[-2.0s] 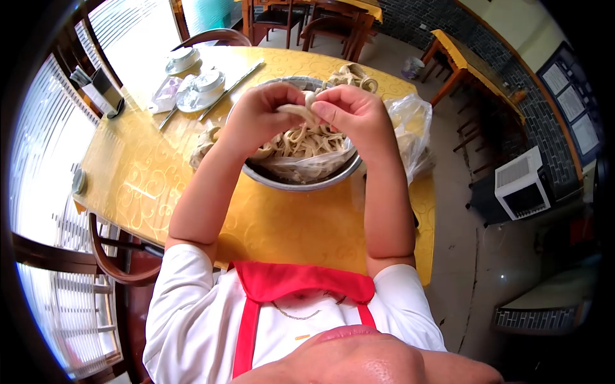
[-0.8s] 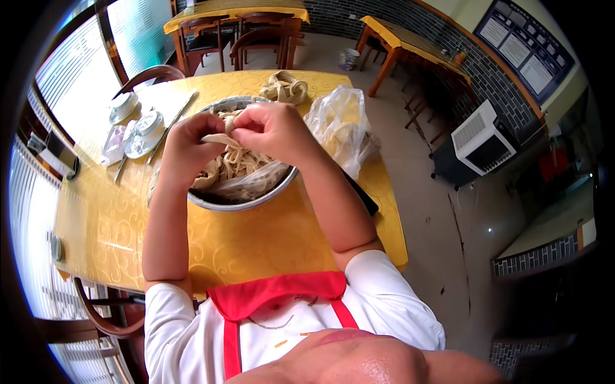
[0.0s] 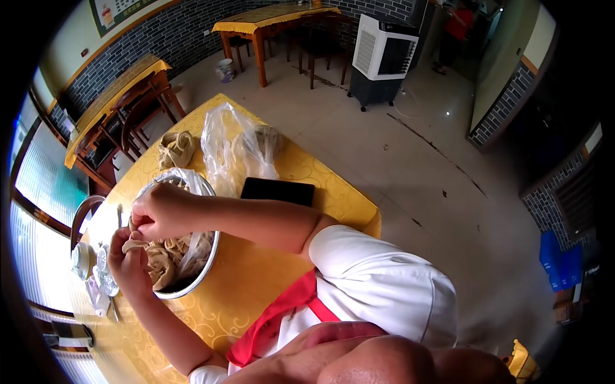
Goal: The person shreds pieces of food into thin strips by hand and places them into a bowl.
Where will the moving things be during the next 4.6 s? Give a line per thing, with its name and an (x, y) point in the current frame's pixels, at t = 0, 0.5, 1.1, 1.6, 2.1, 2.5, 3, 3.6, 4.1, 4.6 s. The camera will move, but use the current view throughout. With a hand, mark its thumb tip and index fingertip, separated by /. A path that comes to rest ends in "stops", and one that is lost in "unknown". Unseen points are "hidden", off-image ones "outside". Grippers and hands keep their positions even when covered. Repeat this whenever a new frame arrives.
narrow beige strip of tofu skin: (135, 240) (135, 239) (109, 205) (97, 212) (109, 245) (138, 250) (127, 241) (142, 231) (137, 236) (137, 241)
left hand: (134, 232)/(133, 232) (135, 236)/(134, 231) (92, 248)/(96, 245) (79, 262)/(82, 257) (111, 246)/(112, 237) (141, 246)/(138, 237) (128, 241)/(129, 236) (139, 231)/(140, 218) (133, 233)/(129, 223) (133, 235)/(129, 229)
right hand: (144, 234)/(143, 228) (145, 231)/(142, 227) (143, 179)/(140, 177) (165, 139)/(157, 139) (153, 206)/(151, 210) (145, 241)/(146, 231) (142, 232)/(144, 222) (164, 217)/(155, 212) (145, 229)/(137, 222) (145, 232)/(146, 225)

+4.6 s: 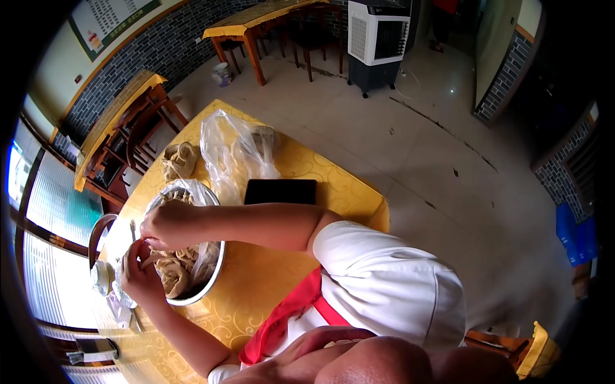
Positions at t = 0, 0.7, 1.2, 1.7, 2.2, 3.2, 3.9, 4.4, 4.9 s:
narrow beige strip of tofu skin: (147, 254) (152, 253) (151, 258) (136, 244) (135, 253) (140, 240) (136, 239) (121, 228) (118, 269)
left hand: (143, 249)/(139, 244) (151, 252)/(125, 226) (157, 253)/(126, 223) (133, 259)/(130, 249) (138, 256)/(119, 241) (151, 252)/(144, 246) (134, 261)/(133, 255) (102, 288)/(102, 281) (102, 278)/(98, 270)
right hand: (153, 245)/(155, 238) (157, 226)/(150, 223) (159, 262)/(161, 249) (147, 242)/(146, 234) (152, 258)/(150, 249) (148, 243)/(144, 238) (149, 211)/(148, 205) (154, 158)/(160, 154) (150, 176)/(150, 170)

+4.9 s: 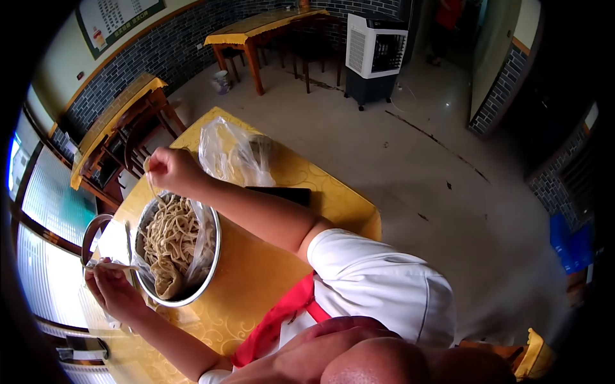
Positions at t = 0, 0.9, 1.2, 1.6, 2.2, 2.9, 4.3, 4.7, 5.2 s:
narrow beige strip of tofu skin: (113, 266) (120, 253) (119, 253) (114, 256) (129, 239) hidden hidden hidden hidden
rolled beige sheet of tofu skin: (167, 277) (167, 277) (167, 277) (167, 277) (167, 277) (170, 280) (171, 274) (153, 269) (142, 261)
left hand: (97, 274)/(94, 265) (129, 253)/(124, 248) (128, 252)/(124, 248) (120, 255)/(119, 249) (139, 246)/(130, 233) (164, 285)/(149, 273) (166, 281)/(159, 257) (140, 277)/(130, 250) (129, 261)/(117, 241)
right hand: (150, 177)/(151, 171) (144, 255)/(143, 251) (142, 256)/(148, 255) (146, 248)/(145, 253) (146, 230)/(140, 220) (178, 255)/(171, 247) (181, 258)/(170, 247) (173, 260)/(162, 246) (161, 266)/(136, 249)

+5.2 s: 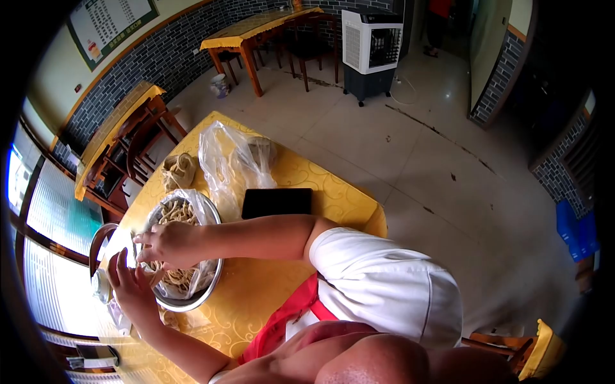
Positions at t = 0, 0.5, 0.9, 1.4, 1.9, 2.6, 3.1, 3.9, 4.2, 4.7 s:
rolled beige sheet of tofu skin: (147, 269) (146, 266) (137, 251) (133, 245) (125, 256) (124, 264) (125, 277) (130, 305) (140, 299) (147, 271)
left hand: (134, 270)/(121, 250) (129, 269)/(118, 257) (118, 265)/(108, 252) (129, 258)/(119, 249) (127, 256)/(121, 246) (127, 262)/(117, 249) (127, 261)/(116, 249) (129, 278)/(118, 263) (137, 272)/(125, 259) (146, 263)/(136, 251)
right hand: (166, 272)/(140, 257) (166, 277)/(158, 260) (160, 272)/(150, 256) (155, 267)/(147, 253) (158, 267)/(144, 258) (153, 258)/(140, 252) (175, 337)/(165, 324) outside outside/(248, 383) (248, 352)/(226, 341)

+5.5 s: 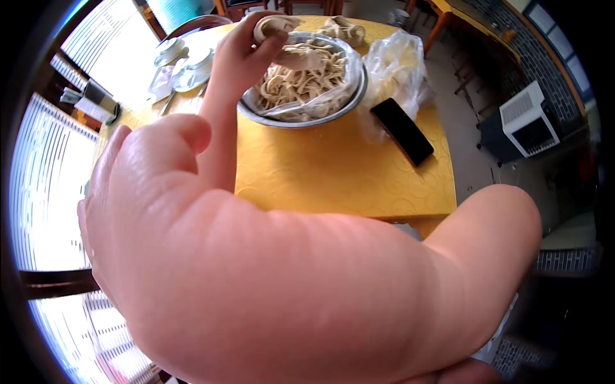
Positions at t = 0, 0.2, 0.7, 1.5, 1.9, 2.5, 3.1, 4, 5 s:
rolled beige sheet of tofu skin: (281, 36) (271, 30) (274, 43) (269, 36) (280, 39) (294, 53) (287, 51) (275, 46) (273, 32)
left hand: (283, 34)/(280, 19) (266, 25)/(268, 14) (274, 17)/(272, 5) (274, 18)/(267, 13) (284, 24)/(276, 17) (298, 46)/(296, 33) (293, 34)/(292, 26) (269, 34)/(267, 18) (251, 22)/(238, 15)
right hand: (268, 276)/(245, 257) (272, 272)/(248, 253) (276, 247)/(253, 231) (261, 195)/(238, 183) (302, 35)/(308, 30) (310, 38)/(309, 33) (310, 38)/(304, 30) (310, 25)/(316, 11) (354, 9)/(350, 6)

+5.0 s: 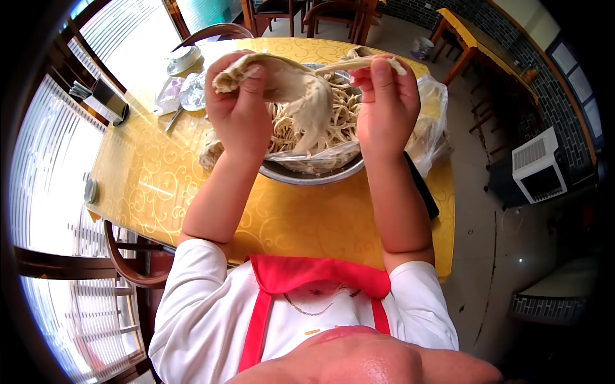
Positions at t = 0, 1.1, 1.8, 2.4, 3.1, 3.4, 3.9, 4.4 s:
rolled beige sheet of tofu skin: (281, 84) (290, 139) (270, 123) (272, 146) (263, 150) (277, 129) (304, 117) (308, 119)
left hand: (255, 68)/(241, 56) (327, 110)/(323, 104) (283, 79)/(285, 76) (313, 96)/(313, 78) (313, 102)/(303, 86) (310, 86)/(288, 78) (313, 94)/(310, 74) (315, 100)/(309, 79)
right hand: (383, 64)/(378, 57) (337, 77)/(330, 69) (375, 70)/(377, 65) (341, 93)/(343, 88) (340, 82)/(337, 77) (322, 100)/(325, 92) (319, 92)/(321, 84) (325, 94)/(325, 84)

